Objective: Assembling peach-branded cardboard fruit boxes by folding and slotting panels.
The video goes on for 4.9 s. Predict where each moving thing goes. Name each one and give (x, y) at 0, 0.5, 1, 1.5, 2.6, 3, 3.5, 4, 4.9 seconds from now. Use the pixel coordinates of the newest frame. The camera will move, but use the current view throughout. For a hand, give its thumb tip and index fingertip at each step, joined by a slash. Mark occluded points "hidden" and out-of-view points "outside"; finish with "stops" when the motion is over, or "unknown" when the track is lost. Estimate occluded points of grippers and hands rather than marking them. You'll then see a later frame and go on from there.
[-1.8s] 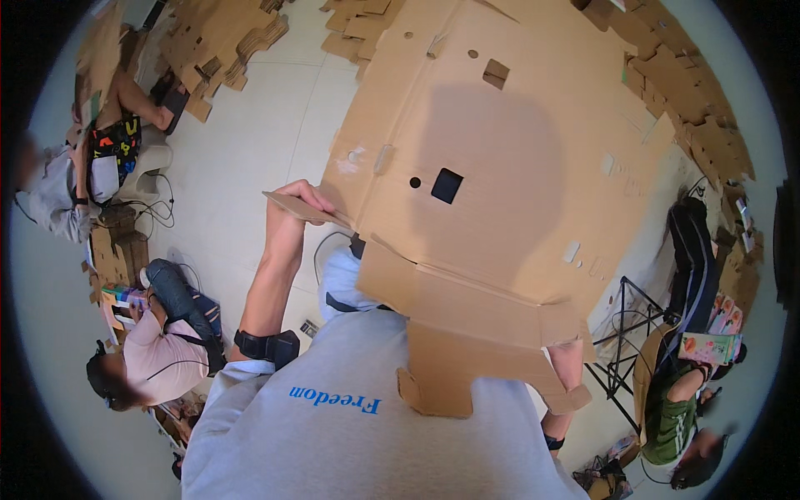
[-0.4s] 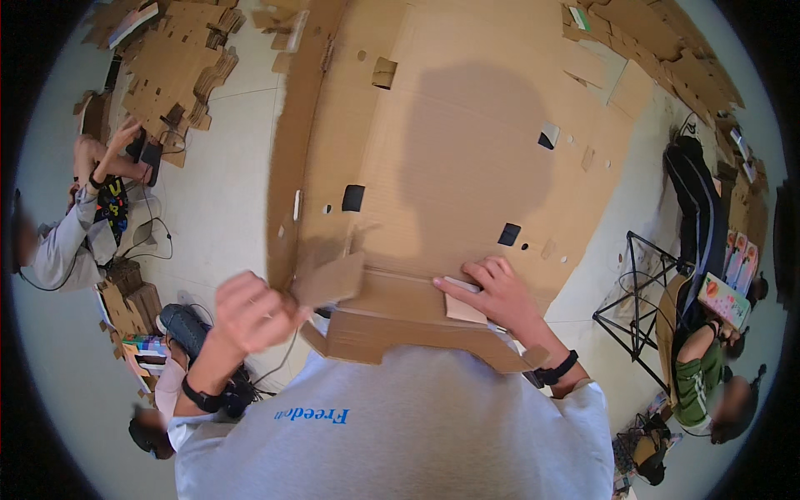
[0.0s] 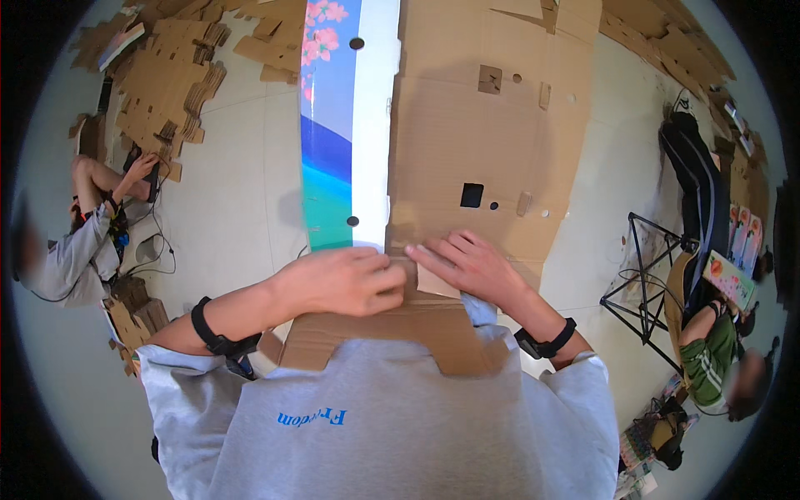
peach-printed cardboard fruit box: (431, 144) (425, 152) (437, 168) (458, 166) (464, 162) (467, 160) (439, 133) (437, 166) (355, 163)
left hand: (370, 295)/(379, 292) (311, 291)/(346, 283) (343, 305)/(361, 303) (367, 290)/(396, 283) (349, 231)/(319, 247) (387, 236)/(391, 213) (413, 268)/(405, 261) (406, 58)/(393, 11) (291, 75)/(268, 58)
right hand: (450, 268)/(414, 255) (539, 277)/(534, 246) (548, 280)/(555, 262) (458, 279)/(466, 280) (511, 255)/(524, 235) (476, 250)/(479, 228) (436, 284)/(454, 268) (474, 63)/(499, 34) (442, 211)/(435, 202)

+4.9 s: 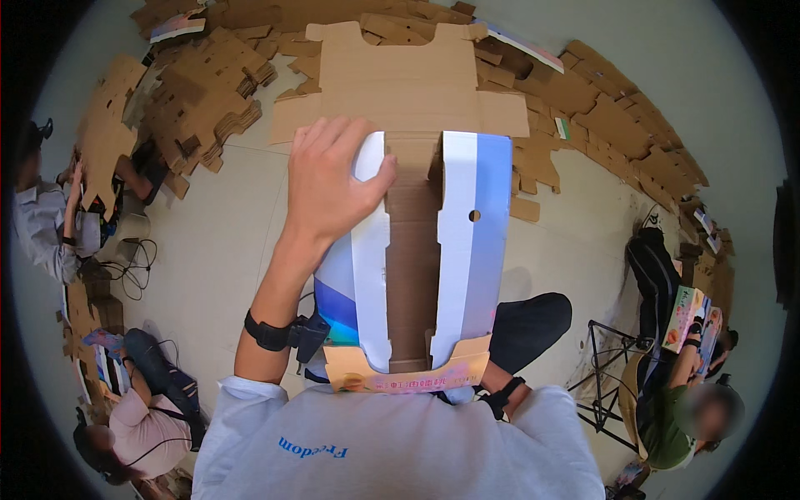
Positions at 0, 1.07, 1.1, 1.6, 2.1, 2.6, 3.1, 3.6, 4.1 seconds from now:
peach-printed cardboard fruit box: (412, 244) (418, 254) (419, 255) (464, 269) (459, 264) (448, 264) (430, 259) (443, 267) (437, 273)
left hand: (385, 158)/(370, 136) (394, 167)/(380, 144) (394, 168)/(381, 145) (489, 191)/(481, 171) (404, 138)/(353, 124) (453, 140)/(441, 122) (421, 129)/(430, 125) (405, 135)/(396, 97) (423, 159)/(436, 134)
right hand: (434, 301)/(428, 293) (450, 346)/(444, 328) (450, 349)/(444, 330) (576, 212)/(549, 201) (579, 188)/(576, 184) (581, 195)/(577, 190) (535, 151)/(538, 140) (587, 183)/(562, 187) (560, 205)/(547, 194)

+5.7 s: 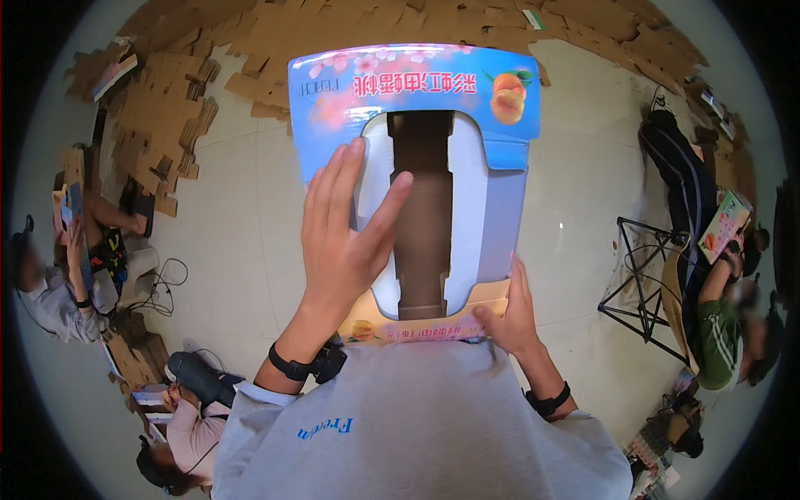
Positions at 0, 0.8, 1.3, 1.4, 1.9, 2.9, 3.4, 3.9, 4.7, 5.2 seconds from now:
peach-printed cardboard fruit box: (420, 200) (539, 184) (540, 273) (538, 278) (588, 142) stops
peach-printed cardboard fruit box: hidden (338, 49) (338, 49) (338, 49) (338, 49) (298, 35) (310, 37) (316, 50) (322, 76) (315, 65)
flat brown cardboard box blank: hidden hidden hidden hidden hidden (355, 67) (356, 73) (353, 82) (293, 89) (293, 89)
left hand: (374, 211)/(406, 173) (330, 174)/(335, 172) (301, 209)/(297, 215) (298, 209)/(294, 214) (329, 188)/(324, 179) (334, 111)/(339, 114) (328, 128)/(336, 130) (369, 156)/(350, 155) (357, 160)/(363, 166) (345, 125)/(355, 121)
right hand: (475, 305)/(504, 250) (579, 271)/(574, 252) (527, 325)/(535, 308) (531, 326)/(533, 312) (593, 274)/(581, 266) (587, 219)/(606, 209) (594, 222)/(607, 216) (592, 215)/(605, 208) (584, 208)/(600, 199) (594, 223)/(608, 215)

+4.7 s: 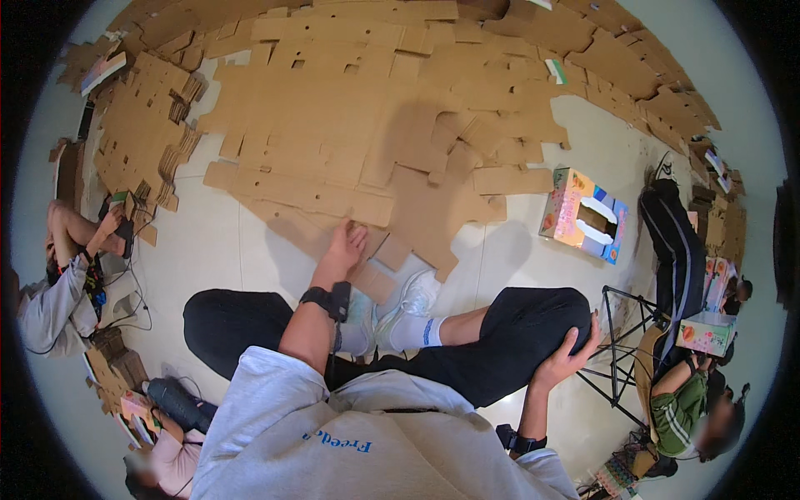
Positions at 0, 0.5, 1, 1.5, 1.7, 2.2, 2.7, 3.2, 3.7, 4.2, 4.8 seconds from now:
peach-printed cardboard fruit box: (319, 119) (312, 106) (285, 203) (349, 369) (369, 380) (395, 360) (387, 372) (386, 349) (380, 326) (392, 304) (392, 305)
left hand: (348, 217)/(353, 221) (338, 181)/(350, 176) (282, 330)/(309, 288) (210, 388)/(208, 347) (298, 398)/(294, 361) (332, 391)/(348, 361) (328, 413)/(357, 387) (335, 411)/(357, 388) (336, 347)/(324, 324) (353, 327)/(337, 301) (349, 315)/(347, 298)
right hand: (576, 329)/(594, 317) (583, 337)/(597, 327) (488, 301)/(505, 278) (425, 393)/(419, 373) (435, 398)/(430, 382) (448, 383)/(452, 379) (495, 399)/(485, 395) (495, 331)/(500, 302) (411, 334)/(401, 332) (450, 315)/(459, 304) (460, 318)/(464, 300)

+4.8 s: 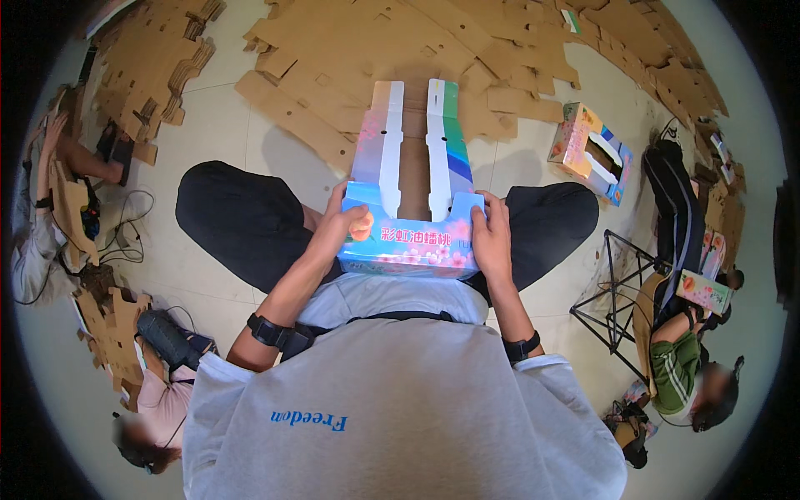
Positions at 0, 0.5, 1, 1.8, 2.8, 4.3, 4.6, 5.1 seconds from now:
peach-printed cardboard fruit box: (412, 181) (412, 176) (413, 169) (429, 138) (414, 149) (399, 147) (398, 144) (414, 78)
left hand: (363, 199)/(359, 187) (360, 181)/(357, 184) (367, 180)/(353, 160) (380, 139)/(364, 110) (316, 114)/(310, 100) (309, 133)/(345, 97) (335, 163)/(351, 102) (340, 73)/(302, 5)
right hand: (477, 209)/(481, 193) (470, 195)/(474, 187) (465, 192)/(484, 176) (493, 153)/(499, 140) (495, 130)/(495, 118) (479, 152)/(473, 109) (476, 162)/(471, 109) (484, 79)/(537, 24)

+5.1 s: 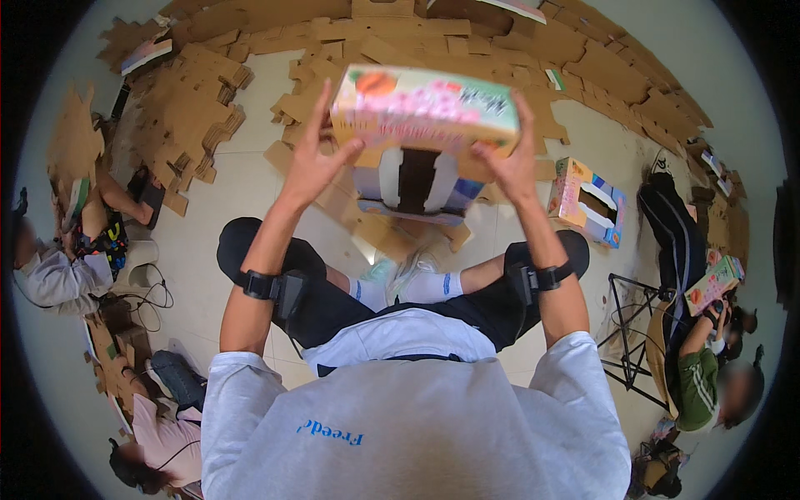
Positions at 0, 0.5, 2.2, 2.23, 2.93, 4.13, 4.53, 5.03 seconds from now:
peach-printed cardboard fruit box: (419, 150) (465, 257) (452, 246) (452, 246) (445, 228) (484, 232) (583, 199) (598, 154)
left hand: (362, 147)/(332, 89) (405, 130)/(383, 91) (422, 166)/(446, 136) (422, 184)/(450, 154) (422, 265)/(447, 209) (381, 243)/(377, 215) (388, 260)/(374, 260) (387, 255)/(371, 267)
right hand: (472, 147)/(511, 95) (543, 139)/(525, 146) (545, 184)/(573, 162) (537, 197)/(571, 170) (478, 257)/(532, 212) (533, 301)/(522, 287) (613, 244)/(596, 231) (541, 218)/(534, 218)

